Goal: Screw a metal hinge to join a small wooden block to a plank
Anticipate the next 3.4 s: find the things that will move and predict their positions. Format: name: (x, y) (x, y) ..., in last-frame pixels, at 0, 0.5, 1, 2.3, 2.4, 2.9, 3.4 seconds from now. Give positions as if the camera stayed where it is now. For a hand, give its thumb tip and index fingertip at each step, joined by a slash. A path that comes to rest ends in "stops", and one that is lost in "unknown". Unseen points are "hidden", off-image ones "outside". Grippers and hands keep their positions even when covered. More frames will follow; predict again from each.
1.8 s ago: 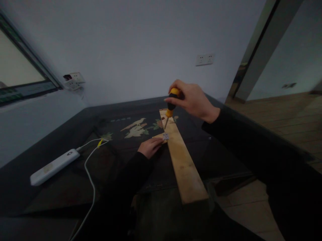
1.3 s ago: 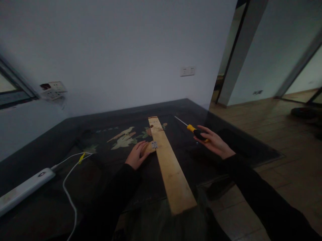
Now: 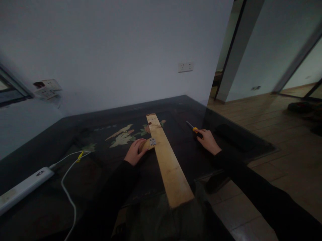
long wooden plank: (166, 159) (166, 159) (166, 159) (175, 151) (177, 150) (181, 144) (181, 143)
small wooden block: (147, 145) (147, 145) (147, 145) (153, 141) (154, 140) (161, 136) (162, 134)
small metal hinge: (152, 142) (152, 142) (152, 142) (160, 136) (161, 135) (167, 132) (168, 130)
left hand: (147, 148)/(146, 141) (145, 146)/(146, 141) (150, 156)/(153, 157) (171, 152)/(170, 140) (173, 151)/(172, 139) (179, 148)/(180, 136) (181, 146)/(176, 133)
right hand: (198, 136)/(195, 130) (194, 136)/(194, 130) (185, 140)/(184, 132) (175, 143)/(173, 136) (176, 142)/(174, 135) (182, 138)/(180, 133) (182, 137)/(180, 131)

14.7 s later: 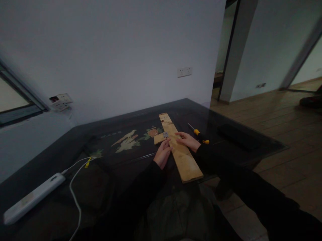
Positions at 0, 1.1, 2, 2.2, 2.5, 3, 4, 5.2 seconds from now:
long wooden plank: (178, 147) (171, 161) stops
small wooden block: (159, 138) (150, 148) stops
small metal hinge: (166, 135) (157, 144) stops
left hand: (173, 148)/(172, 140) (164, 167)/(165, 158) (158, 150)/(156, 140) (157, 151)/(155, 141) (158, 151)/(156, 142) stops
right hand: (176, 140)/(174, 134) (170, 151)/(167, 142) (157, 147)/(154, 142) (156, 148)/(153, 143) (156, 148)/(153, 143) (155, 147)/(153, 143) (154, 147)/(153, 144) (157, 147)/(153, 143)

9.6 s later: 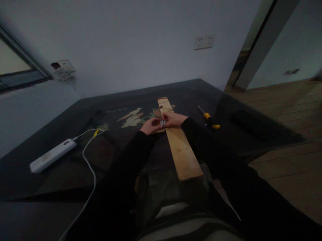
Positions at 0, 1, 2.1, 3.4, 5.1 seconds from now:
small wooden block: hidden (160, 130) (160, 130) (135, 122) hidden
small metal hinge: (163, 123) (162, 120) (172, 126) stops
left hand: (164, 127)/(162, 122) (163, 125)/(161, 118) (172, 130)/(170, 124) (139, 124)/(135, 118) (124, 124)/(123, 121)
right hand: (163, 128)/(165, 121) (164, 124)/(163, 118) (173, 130)/(171, 124) stops

